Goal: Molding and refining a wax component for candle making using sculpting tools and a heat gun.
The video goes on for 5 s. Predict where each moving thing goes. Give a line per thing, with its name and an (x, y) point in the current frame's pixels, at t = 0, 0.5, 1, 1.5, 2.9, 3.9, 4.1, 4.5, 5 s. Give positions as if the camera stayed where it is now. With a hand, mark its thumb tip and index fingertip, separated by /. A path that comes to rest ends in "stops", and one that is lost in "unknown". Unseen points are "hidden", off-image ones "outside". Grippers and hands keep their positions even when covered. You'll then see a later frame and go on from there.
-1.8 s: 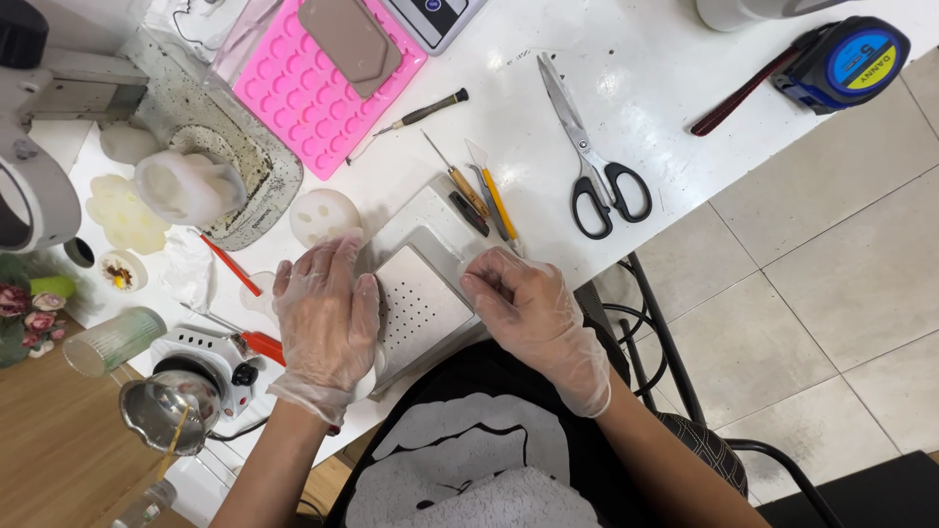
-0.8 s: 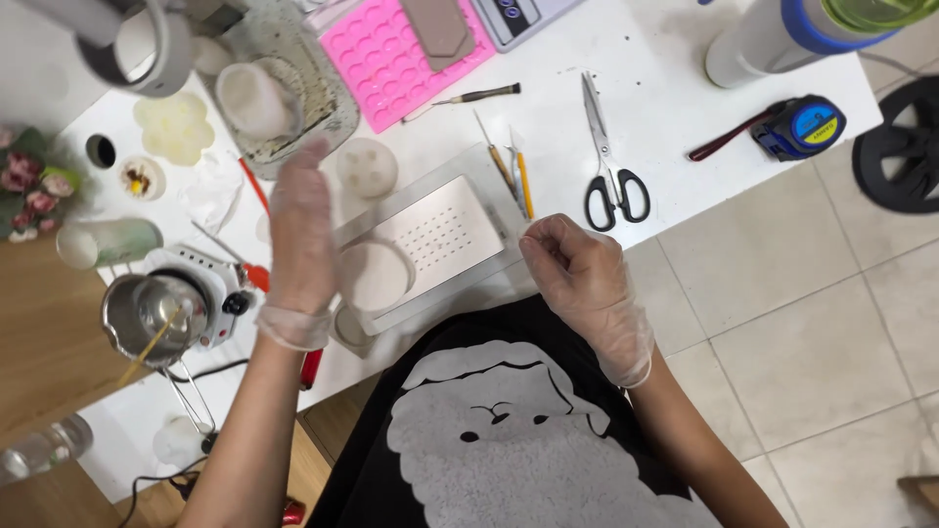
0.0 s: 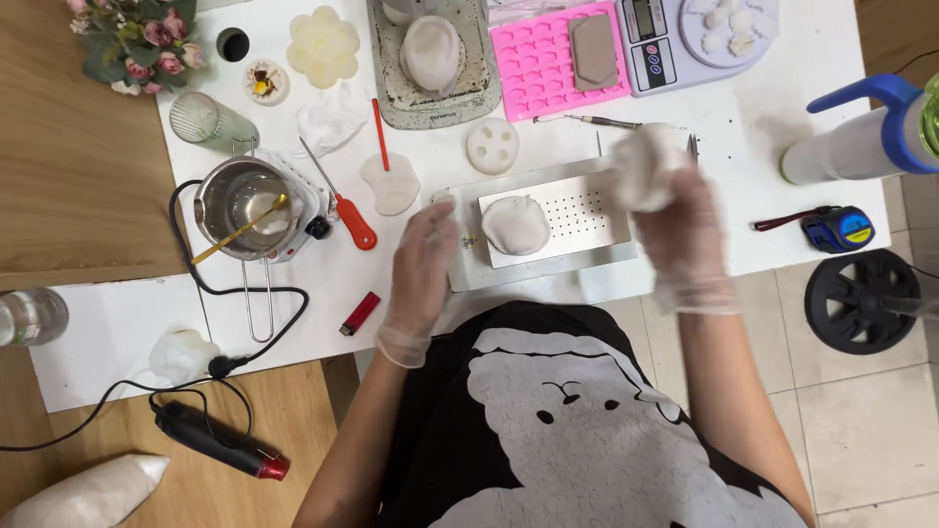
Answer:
white molded wax piece: (515, 224) (515, 224) (519, 222) (527, 205) outside (261, 244) (260, 260) (254, 264) (106, 369)
plain round white disc mold: (644, 166) (674, 190) (649, 201) stops
left hand: (453, 225)/(449, 199) (528, 272)/(494, 180) (527, 270)/(502, 184) (524, 247)/(513, 164) (514, 148)/outside (223, 214)/(317, 154) (229, 211)/(322, 154) (225, 223)/(327, 164) (103, 332)/(175, 278)
right hand: (649, 179)/(636, 137) (663, 194)/(689, 179) (597, 205)/(576, 206) (593, 186)/(553, 190) outside (402, 160)/(377, 131) (387, 152)/(366, 130) (385, 156)/(371, 147) (252, 166)/(242, 166)

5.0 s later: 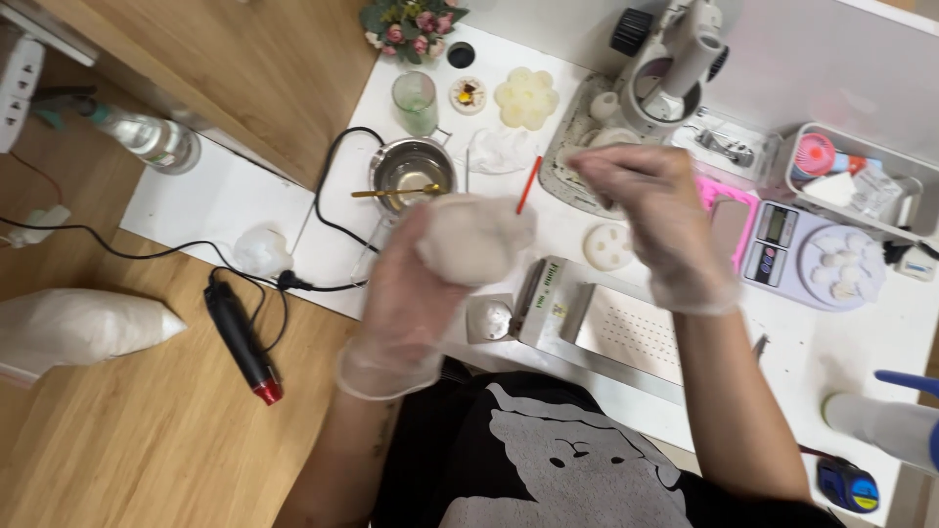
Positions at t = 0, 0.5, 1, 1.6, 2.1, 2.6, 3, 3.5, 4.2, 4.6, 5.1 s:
white molded wax piece: (472, 239) (321, 251) (363, 200) (343, 199) (455, 220) (640, 245) (607, 185) (518, 136) (500, 137) stops
wooden-handled needle tool: hidden hidden hidden hidden hidden hidden (760, 275) (524, 194) (528, 181) (530, 182) (541, 183)
left hand: (419, 202)/(475, 199) (263, 227)/(320, 217) (304, 166)/(365, 171) (285, 166)/(353, 173) (415, 175)/(457, 183) (598, 200)/(640, 215) (550, 148)/(613, 153) (459, 109)/(492, 88) (462, 137)/(486, 101) (460, 134)/(472, 107) (460, 137)/(479, 109)
right hand: (586, 165)/(572, 159) (446, 174)/(442, 163) (490, 233)/(506, 210) (513, 221)/(522, 201) (756, 341)/(763, 344) (712, 311)/(728, 317) (799, 248)/(793, 249) (519, 215)/(521, 195) (527, 213)/(524, 182) (533, 215)/(527, 185) (542, 217)/(536, 185)

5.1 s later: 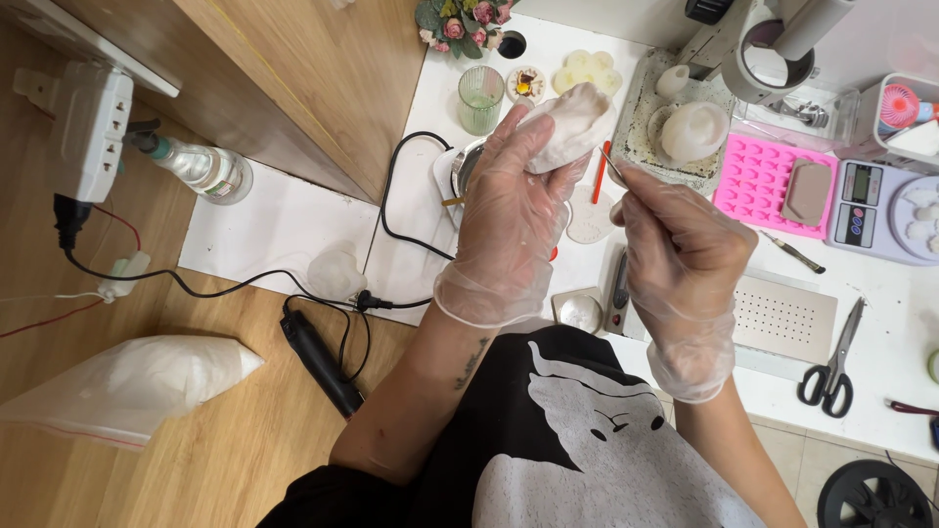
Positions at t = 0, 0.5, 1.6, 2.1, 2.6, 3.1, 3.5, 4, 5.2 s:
white molded wax piece: (565, 128) (575, 135) (571, 145) (561, 125) (559, 130) (579, 129) (600, 129) (652, 138) (684, 111)
wooden-handled needle tool: (613, 167) (614, 168) (701, 189) (766, 161) (741, 199) (729, 205) (796, 220) (929, 288) outside
left hand: (534, 125)/(539, 97) (542, 134)/(540, 103) (530, 168)/(530, 85) (464, 109)/(561, 87) (487, 99)/(550, 56) (509, 92)/(577, 60) (542, 90)/(608, 53) (631, 108)/(669, 113) (663, 83)/(700, 80)
right hand: (630, 201)/(624, 167) (632, 200)/(624, 163) (663, 186)/(667, 147) (703, 233)/(714, 120) (725, 185)/(680, 204) (704, 190)/(698, 188) (770, 206)/(762, 210) (907, 273)/(888, 276) outside/(928, 241)

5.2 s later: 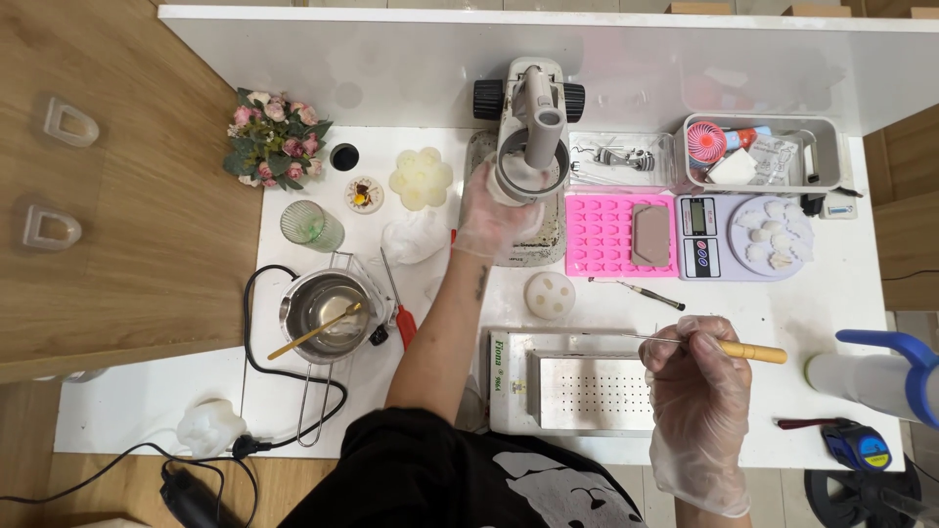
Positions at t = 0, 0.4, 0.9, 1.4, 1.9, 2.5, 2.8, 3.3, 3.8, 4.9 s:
white molded wax piece: (514, 183) (428, 257) (359, 289) (350, 288) (341, 296) (332, 303) (331, 306) (333, 303) (331, 303) (326, 301)
wooden-handled needle tool: (722, 348) (565, 337) (465, 362) (456, 370) (450, 374) (446, 380) (446, 382) (449, 379) (450, 383) (448, 374)
left hand: (485, 162)/(517, 153) (378, 248)/(425, 222) (292, 280)/(339, 239) (279, 273)/(334, 232) (270, 278)/(320, 237) (258, 280)/(313, 241) (260, 285)/(308, 248) (267, 287)/(312, 242) (272, 290)/(306, 242) (273, 290)/(293, 247)
right hand: (702, 337)/(692, 333) (537, 330)/(539, 320) (435, 348)/(439, 346) (426, 355)/(435, 352) (421, 359)/(432, 362) (417, 363)/(428, 372) (413, 365)/(421, 373) (414, 362)/(427, 359) (414, 364)/(429, 360) (416, 353)/(425, 351)

